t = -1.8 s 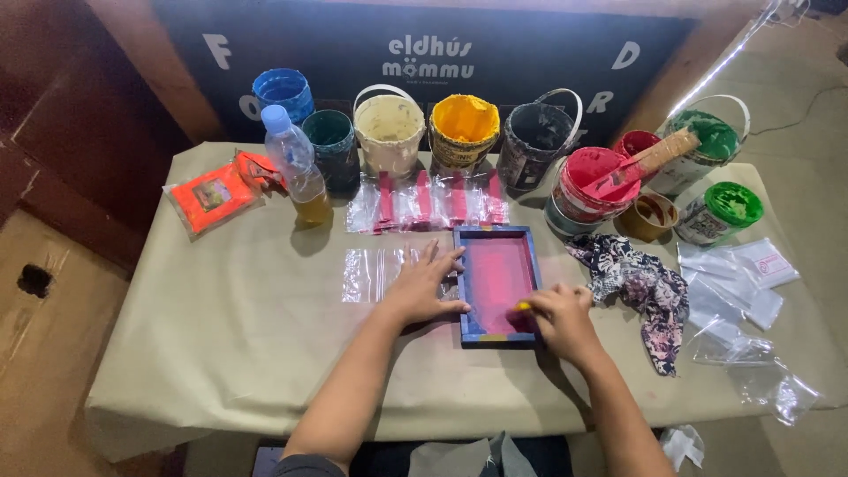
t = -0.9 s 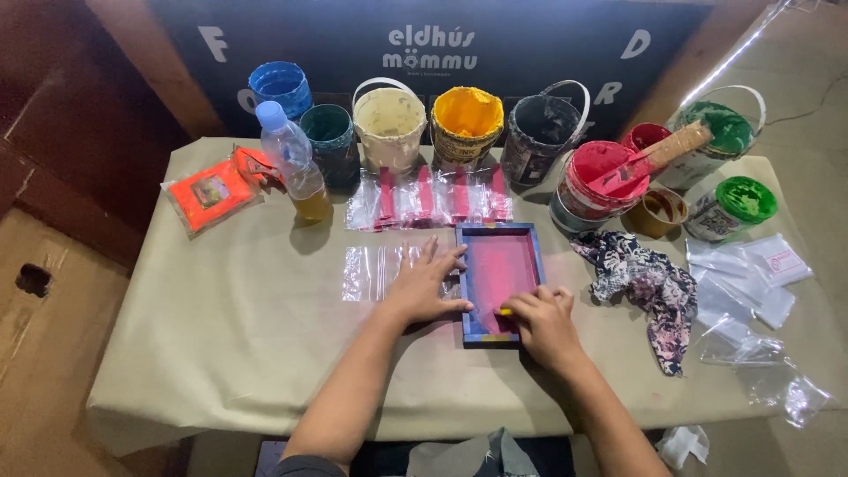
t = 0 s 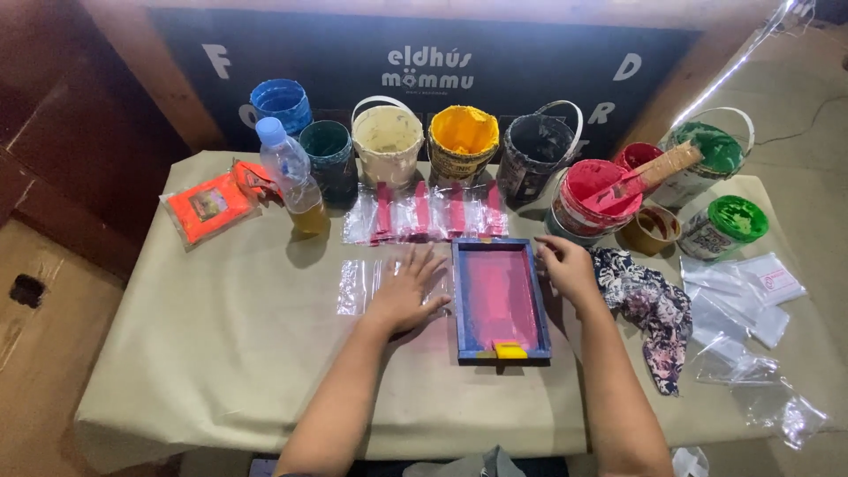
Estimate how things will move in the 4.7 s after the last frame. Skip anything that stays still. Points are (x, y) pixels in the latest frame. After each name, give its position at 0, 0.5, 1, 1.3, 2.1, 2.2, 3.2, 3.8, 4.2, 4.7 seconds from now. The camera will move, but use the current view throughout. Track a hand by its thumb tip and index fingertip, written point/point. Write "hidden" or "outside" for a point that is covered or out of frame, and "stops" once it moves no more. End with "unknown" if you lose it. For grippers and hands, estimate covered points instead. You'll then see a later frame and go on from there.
blue wooden screen-printing frame with pink mesh: (500, 299) (500, 299) (500, 299) (500, 299) (495, 294) (496, 294) (499, 281) (502, 276) (504, 274) (495, 278)
small yellow squeegee: (509, 350) (509, 350) (509, 350) (509, 350) (509, 350) (509, 350) (512, 337) (512, 333) (515, 331) (505, 335)
left hand: (453, 302)/(444, 259) (427, 302)/(409, 257) (413, 288)/(409, 249) (429, 299)/(430, 266) (427, 300)/(430, 270) (427, 301)/(430, 271) (427, 301)/(429, 271) (427, 301)/(430, 270) (428, 301)/(430, 271) (423, 292)/(427, 260)
right hand: (538, 250)/(533, 240) (535, 266)/(539, 232) (521, 277)/(527, 236) (522, 278)/(527, 236) (528, 276)/(526, 237) (527, 275)/(525, 235) (530, 269)/(530, 231) (533, 265)/(535, 226) (537, 263)/(539, 223) (528, 264)/(531, 221)

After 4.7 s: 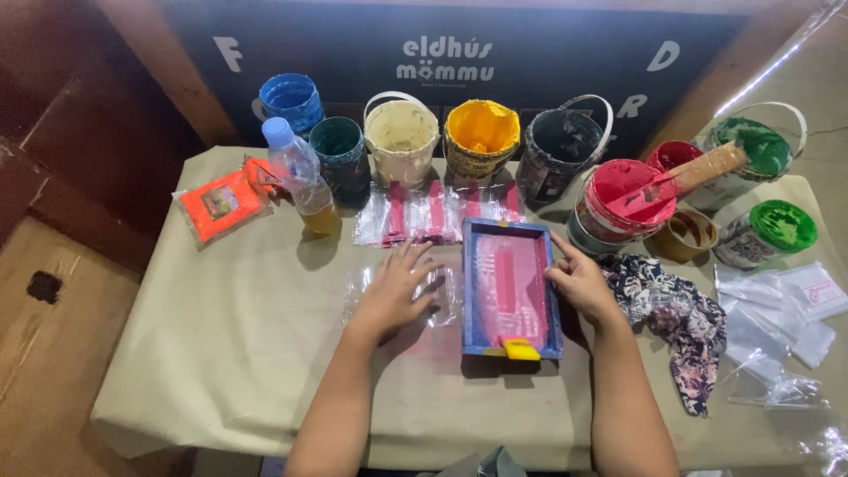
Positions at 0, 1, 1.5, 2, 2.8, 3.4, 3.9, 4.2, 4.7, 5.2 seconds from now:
blue wooden screen-printing frame with pink mesh: (510, 288) (447, 305) (446, 302) (448, 306) (450, 306) (455, 307) (467, 306) (471, 302) stops
small yellow squeegee: (519, 348) (450, 365) (450, 362) (453, 366) (456, 365) (461, 366) (472, 366) (475, 359) stops
left hand: (434, 301)/(439, 267) (417, 275)/(399, 290) (412, 273)/(395, 291) (415, 275)/(400, 293) (419, 275)/(402, 294) (421, 277)/(403, 294) (433, 276)/(418, 292) stops
right hand: (546, 274)/(551, 227) (535, 274)/(522, 247) (530, 284)/(516, 279) (532, 283)/(520, 278) (526, 285)/(523, 278) (526, 287)/(526, 283) (521, 274)/(506, 264) stops

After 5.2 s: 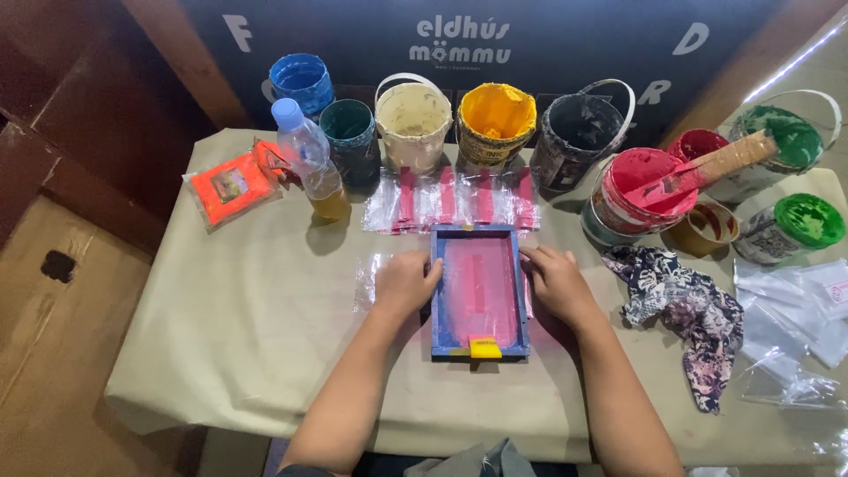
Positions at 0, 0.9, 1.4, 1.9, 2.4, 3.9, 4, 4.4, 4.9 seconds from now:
small yellow squeegee: (484, 348) (483, 342) (484, 349) (483, 348) (482, 347) (477, 349) (474, 351) (481, 287) (471, 301)
left hand: (444, 262)/(425, 276) (444, 257)/(426, 273) (444, 261)/(427, 276) (442, 263)/(424, 276) (441, 261)/(423, 277) (438, 261)/(433, 230) stops
right hand: (534, 265)/(516, 250) (535, 264)/(517, 246) (535, 264)/(515, 250) (533, 265)/(516, 251) (530, 265)/(514, 252) (492, 366)/(481, 342) (479, 368)/(470, 345) (483, 290)/(479, 285) (479, 311)/(470, 298)

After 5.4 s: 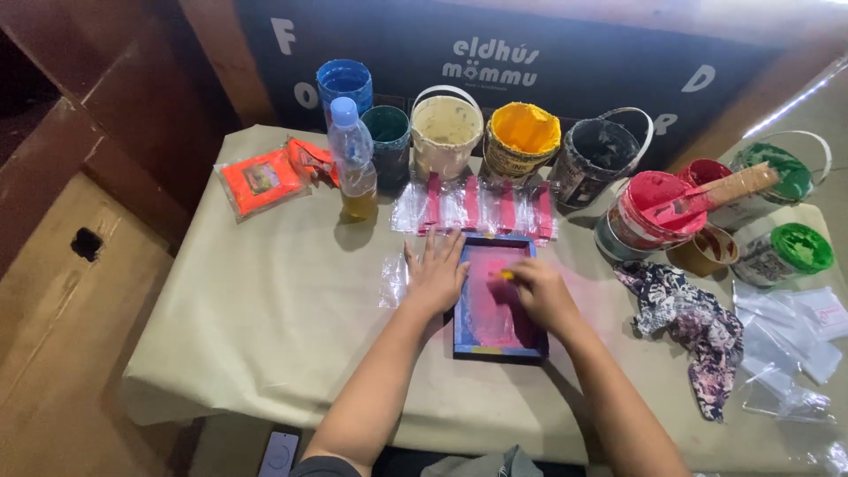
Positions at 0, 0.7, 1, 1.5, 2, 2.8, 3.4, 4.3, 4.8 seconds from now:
small yellow squeegee: (505, 277) (491, 335) (503, 294) (497, 286) (501, 338) (508, 281) (521, 304) (517, 332) (497, 333)
right hand: (516, 283)/(502, 273) (501, 340)/(482, 330) (511, 301)/(496, 296) (510, 289)/(493, 282) (517, 344)/(497, 331) (520, 283)/(511, 278) (534, 310)/(522, 302) (530, 339)/(519, 329) (501, 341)/(497, 335)

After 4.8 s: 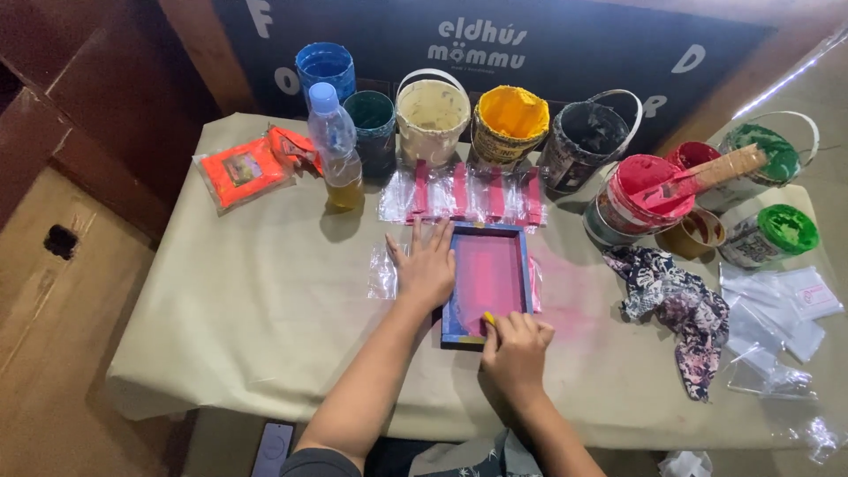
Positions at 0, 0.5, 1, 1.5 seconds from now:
small yellow squeegee: (488, 321) (487, 267) (483, 314) (501, 250)
right hand: (491, 328)/(487, 322) (490, 272)/(489, 267) (495, 325)/(483, 314) (506, 253)/(503, 248)

